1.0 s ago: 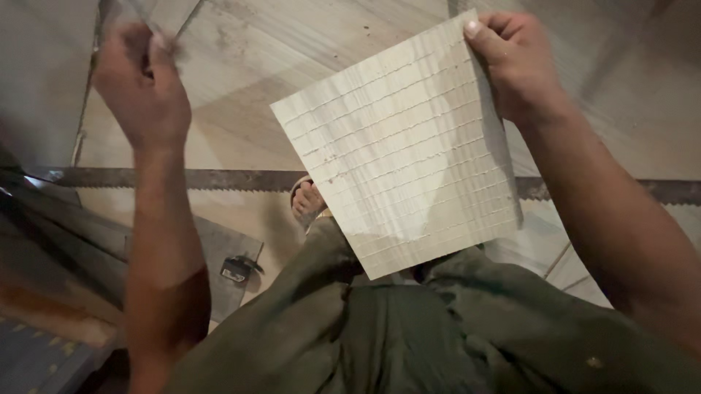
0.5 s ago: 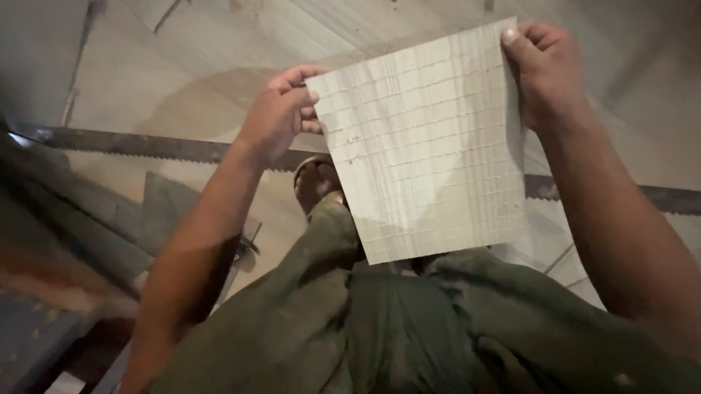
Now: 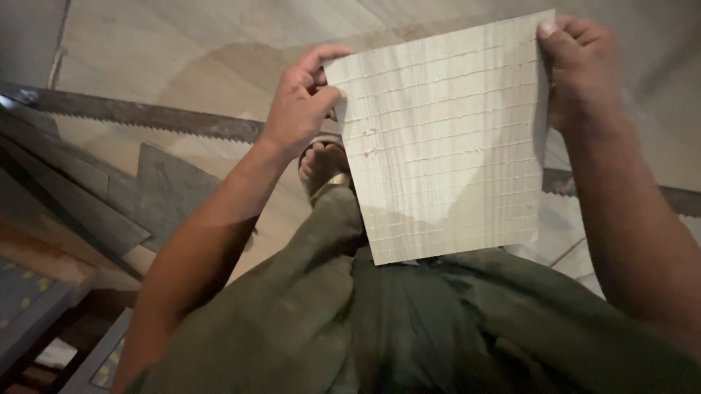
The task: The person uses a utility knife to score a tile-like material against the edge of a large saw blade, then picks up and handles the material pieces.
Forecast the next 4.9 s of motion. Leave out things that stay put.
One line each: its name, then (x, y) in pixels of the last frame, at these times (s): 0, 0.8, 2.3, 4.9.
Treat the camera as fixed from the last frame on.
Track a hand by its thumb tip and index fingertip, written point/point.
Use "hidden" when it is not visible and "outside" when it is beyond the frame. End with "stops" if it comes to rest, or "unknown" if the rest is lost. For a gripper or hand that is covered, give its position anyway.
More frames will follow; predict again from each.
left hand: (339, 92)/(350, 57) (346, 116)/(333, 43) (355, 155)/(348, 80) (363, 249)/(364, 181)

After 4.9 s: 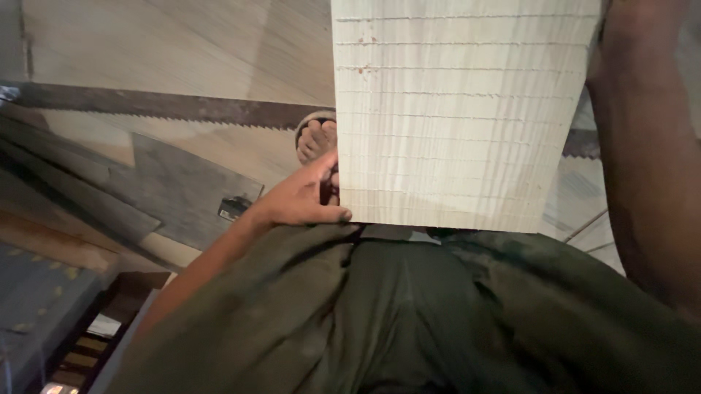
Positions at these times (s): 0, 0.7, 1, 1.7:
scored pale square tile: (458, 98) outside outside outside
red utility knife: hidden (595, 31) (590, 33) (621, 23)
left hand: (349, 216)/(359, 141) outside (64, 20)/outside outside

